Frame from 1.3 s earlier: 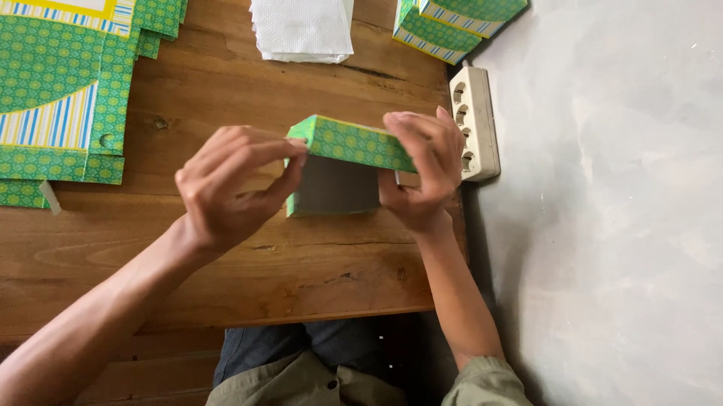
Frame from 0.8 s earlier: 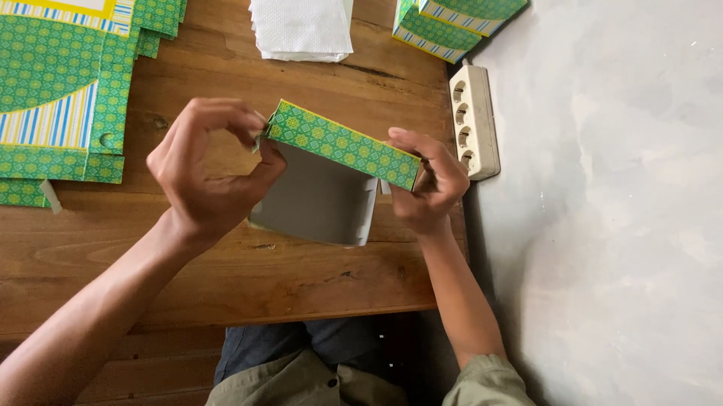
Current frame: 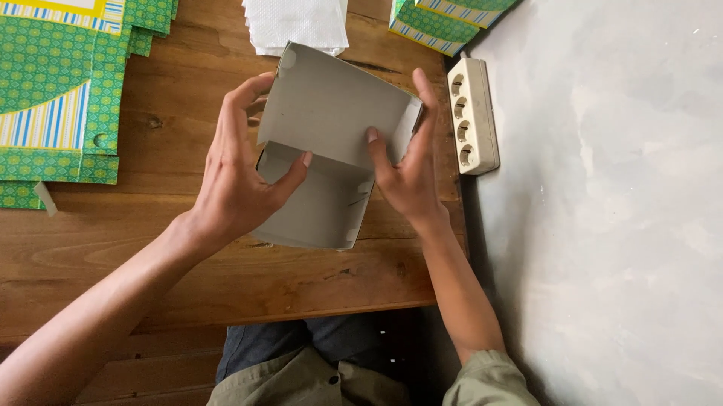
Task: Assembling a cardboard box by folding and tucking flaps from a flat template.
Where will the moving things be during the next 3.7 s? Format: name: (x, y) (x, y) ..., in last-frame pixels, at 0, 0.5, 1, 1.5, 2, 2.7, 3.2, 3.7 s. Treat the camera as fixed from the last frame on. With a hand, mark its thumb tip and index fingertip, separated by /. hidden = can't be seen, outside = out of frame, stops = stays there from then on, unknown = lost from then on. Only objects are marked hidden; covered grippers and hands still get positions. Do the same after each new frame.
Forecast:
green patterned cardboard clamshell box with grey interior: (329, 155) (322, 159) (319, 163) (364, 181) (436, 168) (496, 103) (471, 112) (471, 112)
left hand: (306, 155)/(267, 81) (299, 173)/(288, 94) (307, 167)/(276, 98) (310, 181)/(326, 139) (367, 164)/(369, 127) (420, 103)/(419, 47) (315, 82)/(302, 32) (295, 38)/(300, 34)
right hand: (373, 127)/(416, 73) (374, 133)/(399, 85) (353, 144)/(353, 123) (459, 118)/(459, 96) (587, 114)/(591, 103) (532, 98)/(525, 91) (342, 132)/(332, 132) (343, 78)/(332, 75)

